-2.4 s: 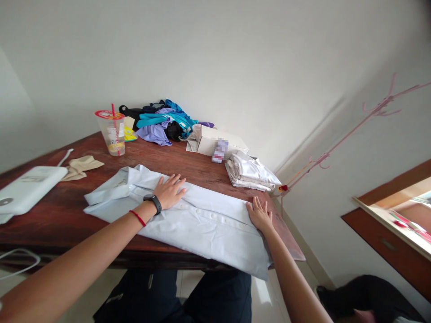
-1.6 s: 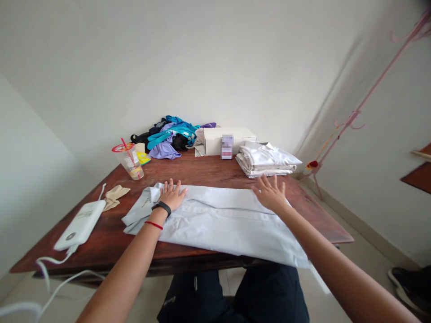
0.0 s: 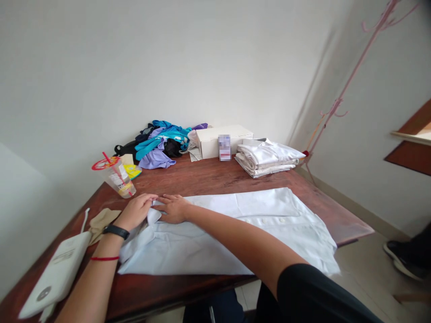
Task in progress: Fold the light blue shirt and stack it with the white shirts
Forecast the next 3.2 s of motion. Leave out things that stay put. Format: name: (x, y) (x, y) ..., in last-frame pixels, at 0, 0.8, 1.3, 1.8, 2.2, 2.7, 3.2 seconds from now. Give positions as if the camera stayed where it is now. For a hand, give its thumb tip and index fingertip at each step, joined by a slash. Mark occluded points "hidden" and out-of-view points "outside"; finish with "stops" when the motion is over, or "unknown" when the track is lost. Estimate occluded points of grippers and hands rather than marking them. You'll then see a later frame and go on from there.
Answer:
light blue shirt: (226, 235) (214, 238) (211, 239) (212, 240) (212, 240) (214, 240) (215, 240)

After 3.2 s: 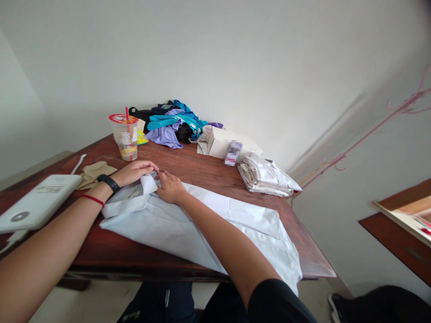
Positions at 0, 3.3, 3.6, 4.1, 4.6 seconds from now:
light blue shirt: (197, 231) (198, 225) (204, 223) (207, 222) (218, 227)
right hand: (152, 186)/(154, 176) (288, 224)/(285, 214) (308, 233)/(303, 235) (277, 214)/(277, 209) unknown

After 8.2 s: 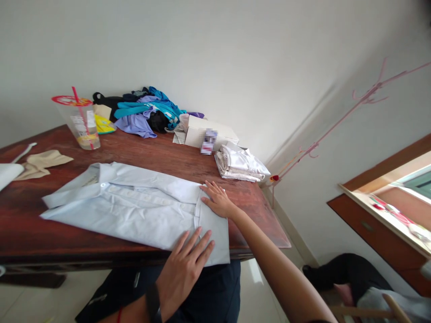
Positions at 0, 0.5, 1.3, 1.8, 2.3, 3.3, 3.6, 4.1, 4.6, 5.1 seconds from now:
light blue shirt: (145, 208) (145, 207) (193, 204) (178, 219) (179, 215) (178, 216) (177, 217) (178, 220) (179, 220) (182, 221)
left hand: (201, 255)/(216, 243) (199, 251)/(215, 241) (164, 236)/(191, 234) (118, 265)/(153, 248) (115, 280)/(115, 263) (148, 288)/(150, 268) (149, 289)/(147, 297) (144, 310)/(141, 300) (136, 305)/(135, 296) (127, 294)/(138, 273)
right hand: (202, 199)/(200, 187) (213, 191)/(216, 189) (235, 218)/(238, 213) (224, 236)/(220, 240) (223, 224)/(221, 216) (223, 225)/(224, 227) (225, 245)/(228, 223) (229, 242)/(231, 224) (232, 250)/(232, 235) (233, 264)/(227, 242)

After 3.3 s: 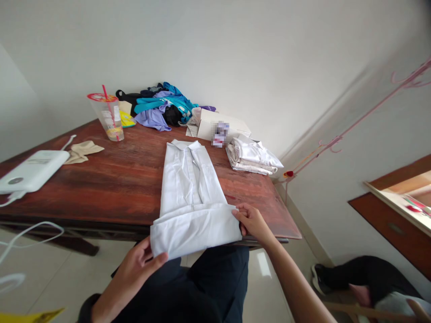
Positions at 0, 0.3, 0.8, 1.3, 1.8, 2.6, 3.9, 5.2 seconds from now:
light blue shirt: (192, 199) (192, 201) (192, 203) (193, 203) (195, 204) (196, 198) (194, 204) (193, 219)
left hand: (169, 253)/(169, 240) (169, 255)/(167, 262) (166, 269)/(163, 263) (160, 264)/(158, 260) (151, 258)/(160, 242) (157, 233)/(174, 223) (146, 242)/(169, 239) (148, 244)/(164, 241)
right hand: (233, 210)/(234, 213) (235, 227)/(238, 210) (238, 225)/(241, 211) (242, 232)/(241, 221) (242, 245)/(237, 225) (244, 235)/(227, 221) (243, 242)/(221, 222) (248, 236)/(238, 234)

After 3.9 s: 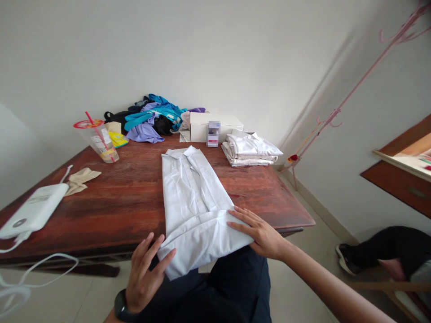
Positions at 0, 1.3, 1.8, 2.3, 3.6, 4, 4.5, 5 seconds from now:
light blue shirt: (199, 211) (197, 227) (199, 225) (198, 198) (196, 192) (195, 192) (193, 191) (192, 191)
left hand: (156, 259)/(177, 252) (155, 263)/(170, 257) (158, 226)/(162, 215) unknown
right hand: (254, 240)/(228, 224) (254, 237)/(244, 235) (243, 201)/(239, 200) (215, 172)/(216, 174) (217, 162)/(216, 164) (212, 167)/(213, 166) (231, 202)/(228, 199) (227, 203)/(223, 202)

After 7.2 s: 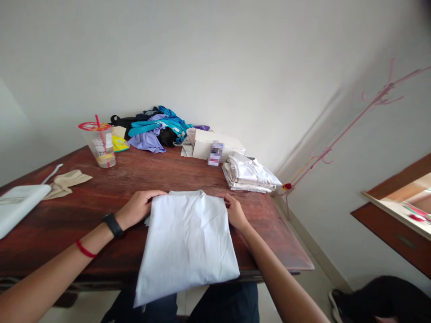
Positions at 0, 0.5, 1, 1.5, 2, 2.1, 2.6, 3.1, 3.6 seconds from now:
left hand: (161, 201)/(170, 197) (170, 195)/(175, 191) (158, 197)/(163, 192) (167, 208)/(166, 208) (159, 210)/(156, 198) (155, 212)/(151, 198) (183, 223)/(184, 203) (185, 225)/(195, 204) (187, 225)/(190, 205)
right hand: (218, 206)/(215, 198) (215, 205)/(214, 201) (222, 200)/(220, 204) (218, 202)/(223, 210) (218, 206)/(220, 204) (219, 205)/(219, 202) (193, 220)/(197, 200) (193, 223)/(191, 203) (192, 224)/(192, 204)

